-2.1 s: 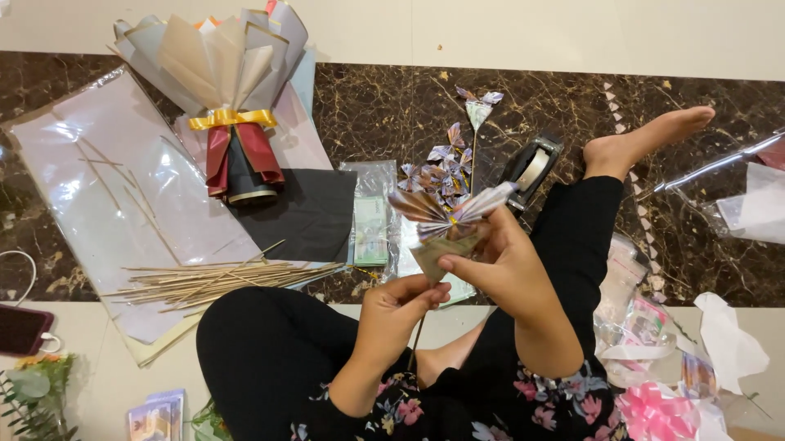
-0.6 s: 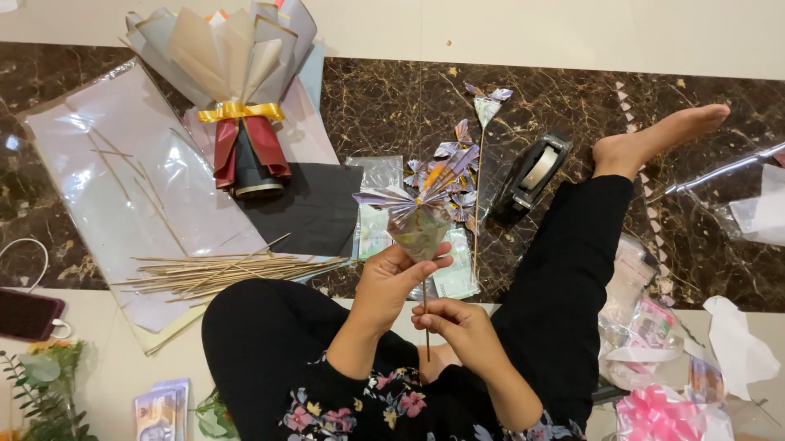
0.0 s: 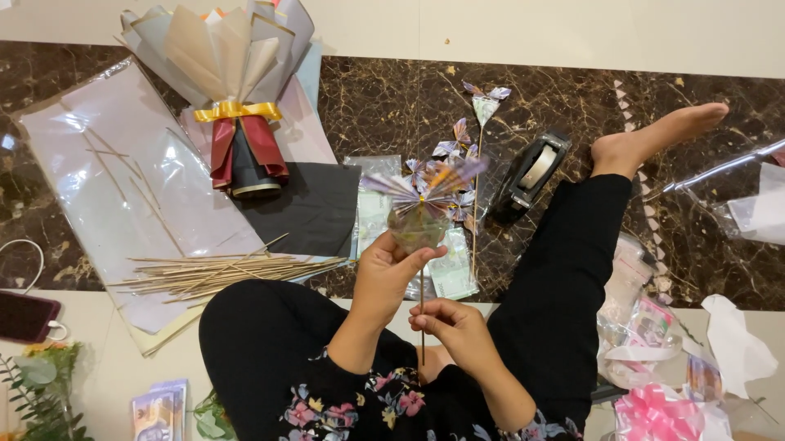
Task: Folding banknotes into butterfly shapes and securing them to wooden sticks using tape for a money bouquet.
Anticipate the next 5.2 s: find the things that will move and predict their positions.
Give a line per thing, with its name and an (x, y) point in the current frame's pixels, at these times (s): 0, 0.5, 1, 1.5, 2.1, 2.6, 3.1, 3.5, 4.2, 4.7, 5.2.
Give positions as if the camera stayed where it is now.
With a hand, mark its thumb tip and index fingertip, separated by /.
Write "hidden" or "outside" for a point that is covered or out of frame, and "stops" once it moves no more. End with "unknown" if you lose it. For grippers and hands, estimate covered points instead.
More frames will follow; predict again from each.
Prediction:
banknote butterfly on a wooden stick: (418, 232) (419, 233) (418, 232) (418, 237) (423, 228) (425, 226) (418, 225) (423, 220) (427, 217) (392, 175) (392, 168)
left hand: (431, 256)/(427, 233) (432, 259)/(428, 237) (431, 262)/(426, 232) (386, 223)/(393, 204) (401, 227)/(397, 198) (408, 231)/(406, 206) (415, 218)/(435, 208) (425, 233)/(426, 212) (432, 254)/(427, 230) (399, 226)/(399, 209) (399, 215)/(394, 194)
right hand: (419, 321)/(413, 313) (418, 320)/(414, 313) (418, 322)/(413, 316) (420, 318)/(414, 311) (422, 313)/(415, 305) (423, 310)/(417, 304) (418, 315)/(411, 308) (421, 312)/(414, 304) (422, 305)/(419, 293) (412, 327)/(412, 313) (414, 312)/(411, 304)

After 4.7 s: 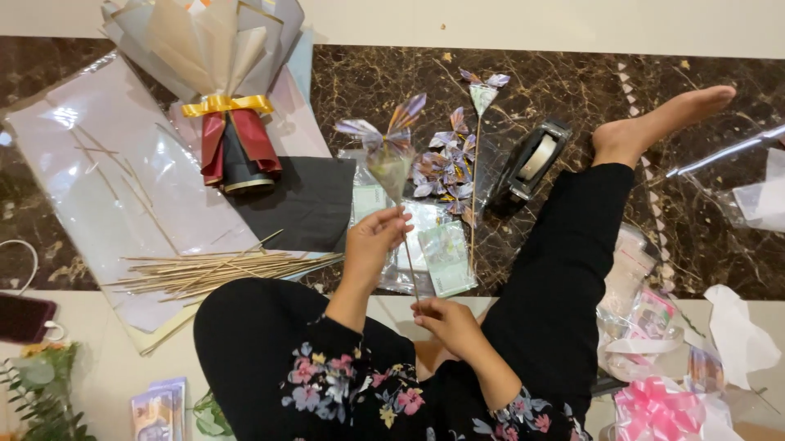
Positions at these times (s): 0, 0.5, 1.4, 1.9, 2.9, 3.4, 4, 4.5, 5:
banknote butterfly on a wooden stick: (391, 172) (392, 164) (383, 173) (389, 174) (393, 175) (391, 178) (402, 183) stops
left hand: (399, 223)/(398, 206) (399, 212)/(394, 191) (385, 192)/(381, 186) (393, 194)/(386, 183) (403, 192)/(394, 180) (395, 185)/(354, 167) (411, 184)/(396, 176) (400, 180)/(399, 177) (395, 177)/(395, 174)

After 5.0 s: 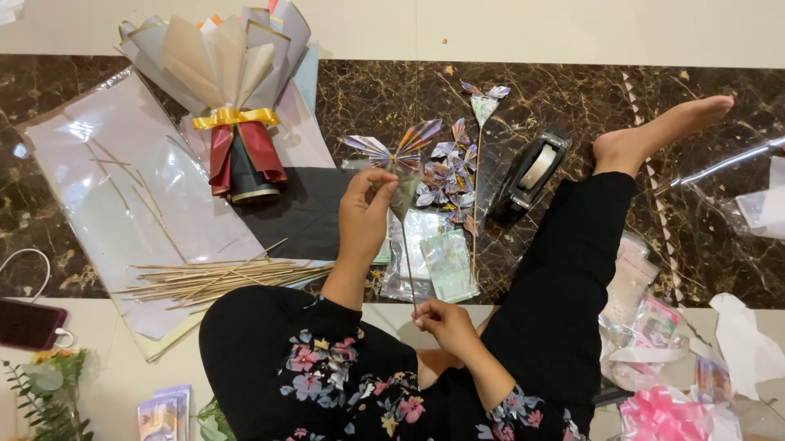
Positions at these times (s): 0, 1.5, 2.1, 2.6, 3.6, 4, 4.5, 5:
left hand: (396, 183)/(396, 180) (387, 161)/(380, 156) (414, 202)/(406, 184) (415, 208)/(402, 181) (410, 199)/(396, 170) (396, 186)/(391, 170) (403, 185)/(393, 165) (400, 180)/(390, 177)

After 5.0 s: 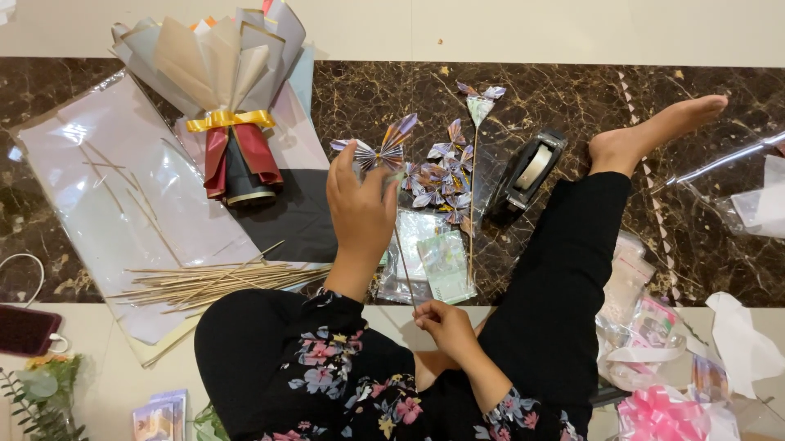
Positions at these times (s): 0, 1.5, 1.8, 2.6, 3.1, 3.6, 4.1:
banknote butterfly on a wooden stick: (386, 186) (397, 193) (408, 199) (439, 251) (416, 212) stops
left hand: (395, 179)/(385, 176) (421, 195)/(391, 184) (427, 210)/(411, 196) (462, 272)/(458, 254) (435, 228)/(422, 208) (436, 228)/(424, 208) (433, 224)/(416, 202)

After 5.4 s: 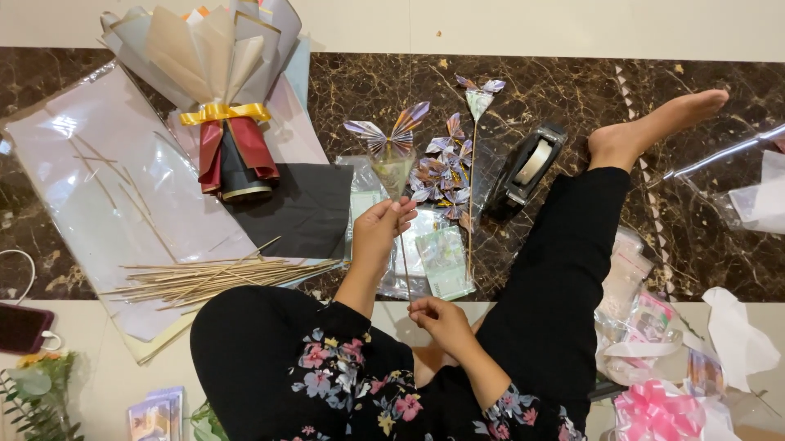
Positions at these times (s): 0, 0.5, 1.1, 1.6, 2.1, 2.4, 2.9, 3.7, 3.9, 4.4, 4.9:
banknote butterfly on a wooden stick: (392, 173) (384, 182) (403, 149) (401, 114) stops
banknote butterfly on a wooden stick: (478, 104) (478, 104) (478, 104) (478, 104) (480, 104) (484, 108) (430, 118) (431, 214) (434, 219) (416, 189) (413, 182)
left hand: (394, 205)/(402, 200) (382, 206)/(386, 201) (399, 281)/(396, 267) (398, 278)/(399, 268) (402, 278)/(404, 269) (400, 277)/(402, 267) (410, 215)/(395, 170) (457, 243)/(439, 181) (464, 245)/(438, 169) (415, 211)/(430, 178) (425, 229)/(418, 170)
right hand: (412, 319)/(411, 311) (413, 327)/(413, 320) (411, 285)/(411, 278) (419, 226)/(415, 220) (471, 242)/(485, 237) (470, 245)/(474, 237) (429, 315)/(428, 307) (425, 332)/(422, 327) (425, 332)/(422, 327) (423, 328)/(420, 323) (423, 327)/(416, 322)

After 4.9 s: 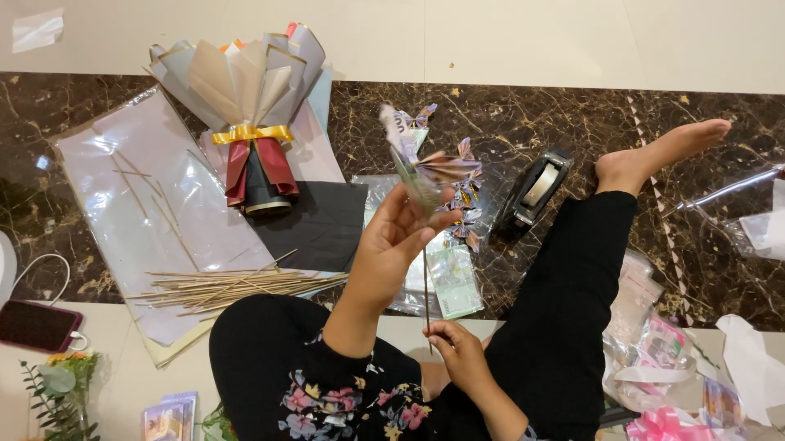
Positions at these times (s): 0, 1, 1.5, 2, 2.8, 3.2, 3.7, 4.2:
banknote butterfly on a wooden stick: (424, 192) (427, 207) (422, 214) (425, 214) (391, 213) (388, 203) (423, 201) (418, 206)
left hand: (434, 235)/(429, 182) (442, 245)/(416, 181) (424, 224)/(416, 192) (437, 238)/(426, 199) (402, 243)/(407, 229) (400, 239)/(402, 233) (428, 249)/(427, 234) (433, 254)/(416, 238)
right hand: (432, 339)/(426, 334) (431, 339)/(429, 335) (428, 345)/(426, 342) (428, 344)/(423, 338) (427, 344)/(423, 338) (423, 343)/(423, 336) (619, 402)/(632, 421) (599, 406)/(629, 419)

